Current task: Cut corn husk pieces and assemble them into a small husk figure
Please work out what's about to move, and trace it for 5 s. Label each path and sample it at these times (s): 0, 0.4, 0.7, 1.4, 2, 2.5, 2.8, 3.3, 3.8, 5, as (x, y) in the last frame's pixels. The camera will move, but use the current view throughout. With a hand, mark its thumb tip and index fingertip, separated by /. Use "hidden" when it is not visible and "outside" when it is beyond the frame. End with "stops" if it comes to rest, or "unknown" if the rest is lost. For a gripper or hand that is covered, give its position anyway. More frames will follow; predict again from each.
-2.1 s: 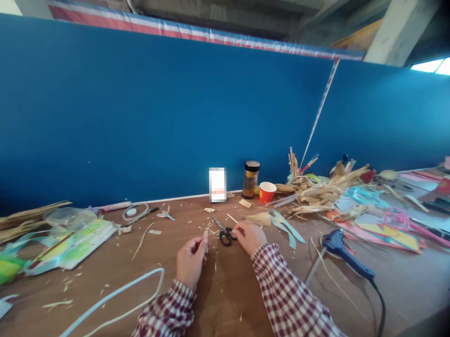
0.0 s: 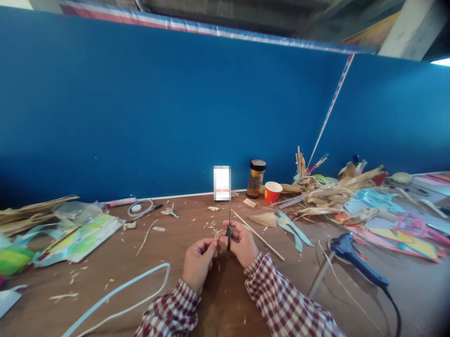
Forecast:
black-handled scissors: (229, 229) (228, 229) (229, 229) (225, 231) (225, 230) (224, 229) (225, 230) (224, 231) (224, 231) (221, 240)
small pale corn husk piece: (217, 239) (219, 243) (220, 246) (220, 245) (220, 244) (219, 246) (220, 248) (220, 248) (219, 247) (206, 237)
left hand: (218, 241)/(219, 242) (222, 244)/(221, 240) (221, 243)/(222, 245) (223, 246)/(222, 244) (223, 245)/(222, 248) (223, 245)/(221, 244) (223, 245)/(222, 244) (223, 245)/(221, 245) (223, 244)/(222, 245) (208, 235)/(207, 235)
right hand: (220, 240)/(224, 223) (220, 240)/(224, 225) (221, 239)/(224, 224) (222, 242)/(221, 226) (222, 242)/(221, 226) (222, 243)/(220, 226) (222, 241)/(221, 225) (222, 241)/(221, 226) (221, 242)/(221, 227) (216, 250)/(216, 237)

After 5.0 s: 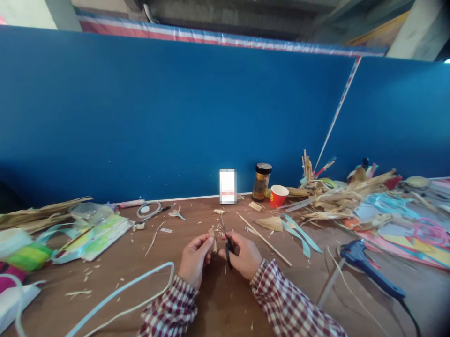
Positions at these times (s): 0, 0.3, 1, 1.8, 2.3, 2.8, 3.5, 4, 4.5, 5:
black-handled scissors: (227, 242) (225, 248) (221, 249) (220, 249) (221, 249) (221, 249) (221, 250) (222, 249) (224, 245) (222, 248)
right hand: (223, 252)/(223, 240) (220, 258)/(220, 250) (218, 262)/(220, 258) (218, 262)/(221, 260) (217, 262)/(219, 259) (217, 261)/(220, 260) (217, 259)/(218, 259) (218, 259)/(219, 259) (221, 256)/(222, 251) (219, 262)/(226, 258)

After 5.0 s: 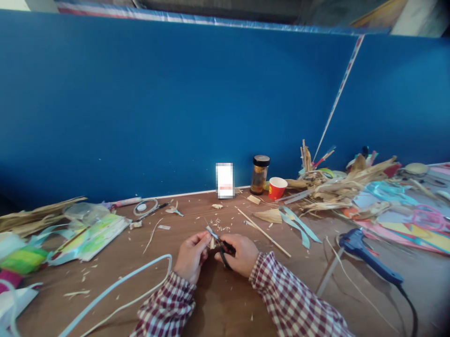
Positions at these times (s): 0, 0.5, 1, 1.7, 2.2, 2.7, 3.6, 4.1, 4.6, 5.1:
black-handled scissors: (220, 243) (219, 244) (219, 243) (221, 242) (230, 236) (225, 243) (234, 229) (233, 231) (231, 233) (220, 251)
small pale corn husk piece: (212, 240) (211, 239) (210, 238) (210, 238) (222, 251) (221, 252) (217, 235) (216, 235) (211, 231) (197, 227)
left hand: (212, 235)/(212, 236) (212, 235)/(212, 235) (212, 234)/(211, 234) (213, 235)/(212, 237) (227, 250)/(226, 252) (223, 258)/(222, 261) (223, 239)/(223, 240) (222, 238)/(220, 238) (215, 234)/(214, 235) (201, 229)/(201, 229)
right hand: (218, 257)/(225, 253) (218, 256)/(223, 254) (217, 255)/(222, 254) (218, 252)/(222, 253) (224, 248)/(221, 232) (225, 253)/(219, 243) (224, 236)/(228, 225) unknown

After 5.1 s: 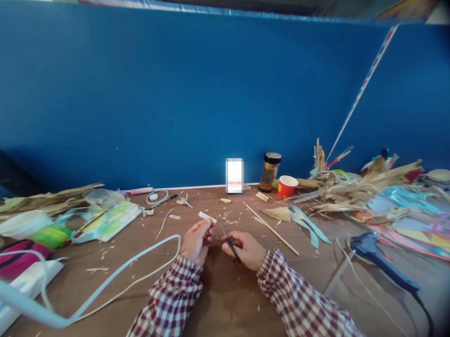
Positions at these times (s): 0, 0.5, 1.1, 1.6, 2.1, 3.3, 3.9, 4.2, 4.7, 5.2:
black-handled scissors: (230, 242) (230, 244) (230, 243) (229, 243) (230, 242) (229, 242) (229, 243) (238, 230) (238, 228) (243, 223)
small pale corn husk piece: (207, 218) (210, 219) (211, 219) (210, 219) (210, 220) (210, 219) (209, 219) (215, 221) (220, 224) (231, 233)
left hand: (212, 220)/(211, 220) (213, 222)/(213, 223) (214, 223)/(214, 224) (214, 223)/(213, 223) (214, 223)/(214, 223) (214, 222)/(214, 223) (213, 221)/(213, 224) (219, 225)/(218, 225) (224, 227)/(221, 232) (235, 237)/(229, 243)
right hand: (222, 248)/(220, 243) (224, 251)/(219, 245) (224, 249)/(220, 246) (224, 249)/(220, 246) (224, 247)/(220, 246) (223, 246)/(221, 246) (222, 247)/(221, 245) (229, 236)/(229, 226) (229, 237)/(230, 225) (233, 231)/(234, 220)

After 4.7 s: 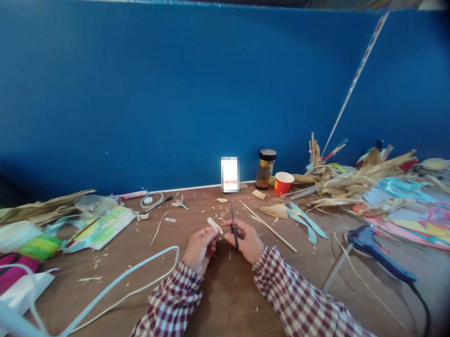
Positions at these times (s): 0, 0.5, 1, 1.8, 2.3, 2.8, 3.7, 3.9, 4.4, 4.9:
black-handled scissors: (234, 228) (239, 223) (238, 223) (240, 224) (239, 223) (238, 224) (239, 224) (238, 224) (238, 226) (227, 240)
small pale corn husk piece: (215, 226) (227, 234) (232, 237) (231, 238) (230, 238) (230, 242) (231, 240) (231, 241) (229, 239) (214, 227)
left hand: (219, 229)/(217, 234) (231, 238)/(226, 244) (234, 241)/(230, 246) (231, 236)/(227, 233) (231, 236)/(224, 225) (232, 238)/(225, 225) (231, 234)/(231, 236) (230, 234)/(231, 239) (228, 233)/(228, 237) (215, 224)/(214, 227)
right hand: (225, 238)/(226, 226) (229, 232)/(230, 220) (228, 233)/(230, 222) (229, 232)/(232, 220) (229, 234)/(231, 221) (229, 234)/(231, 222) (229, 231)/(232, 219) (229, 231)/(232, 219) (228, 231)/(230, 218) (222, 251)/(217, 240)

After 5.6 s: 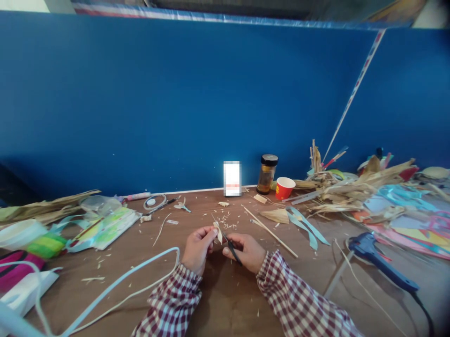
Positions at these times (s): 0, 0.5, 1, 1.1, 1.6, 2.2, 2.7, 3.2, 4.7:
black-handled scissors: (229, 242) (228, 242) (228, 243) (228, 243) (231, 245) (231, 244) (230, 244) (238, 237) (240, 242)
small pale corn husk piece: (218, 232) (217, 231) (217, 231) (218, 231) (219, 233) (218, 233) (217, 232) (222, 237) (229, 256)
left hand: (219, 228)/(218, 234) (218, 228)/(217, 232) (218, 228)/(216, 233) (218, 228)/(217, 233) (220, 230)/(218, 233) (219, 229)/(218, 236) (218, 228)/(217, 236) (224, 232)/(221, 241) (231, 245)/(231, 251)
right hand: (224, 253)/(219, 246) (222, 252)/(220, 247) (221, 251)/(223, 252) (222, 250)/(222, 249) (227, 255)/(224, 250) (225, 255)/(223, 251) (223, 251)/(223, 251) (229, 242)/(228, 233) (236, 249)/(234, 232)

